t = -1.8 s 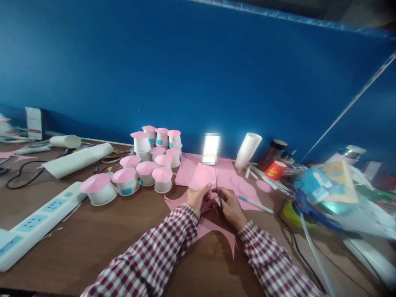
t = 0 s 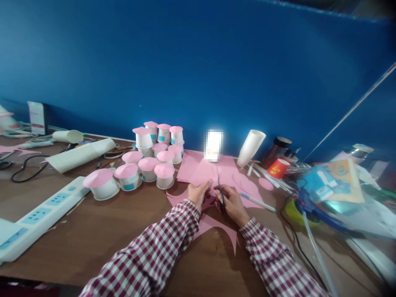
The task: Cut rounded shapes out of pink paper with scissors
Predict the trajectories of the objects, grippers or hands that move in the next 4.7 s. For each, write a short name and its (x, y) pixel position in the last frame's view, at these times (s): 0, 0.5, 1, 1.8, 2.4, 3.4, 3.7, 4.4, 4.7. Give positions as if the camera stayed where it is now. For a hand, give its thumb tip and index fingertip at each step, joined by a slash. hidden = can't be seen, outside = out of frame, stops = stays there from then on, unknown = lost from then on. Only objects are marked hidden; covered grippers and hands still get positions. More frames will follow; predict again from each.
small pink paper piece: (204, 174) (204, 174) (205, 174) (204, 173) (204, 174) (203, 173) (203, 173) (200, 166) (201, 168)
left hand: (213, 179)/(209, 187) (213, 178)/(209, 187) (214, 179)/(208, 189) (213, 178)/(208, 186) (212, 179)/(208, 187) (212, 178)/(206, 185) (211, 175)/(204, 181) (202, 173)/(200, 174) (205, 173)/(203, 175)

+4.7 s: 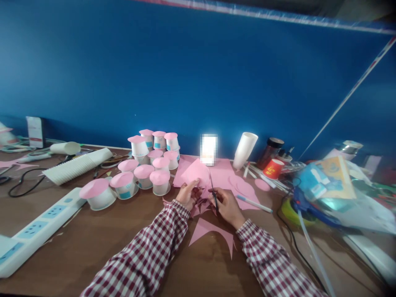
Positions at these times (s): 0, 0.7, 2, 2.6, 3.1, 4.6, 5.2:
left hand: (200, 178)/(198, 180) (201, 180)/(200, 185) (194, 179)/(193, 179) (196, 177)/(193, 179) (198, 177)/(195, 181) (200, 178)/(196, 180) (209, 184)/(205, 184)

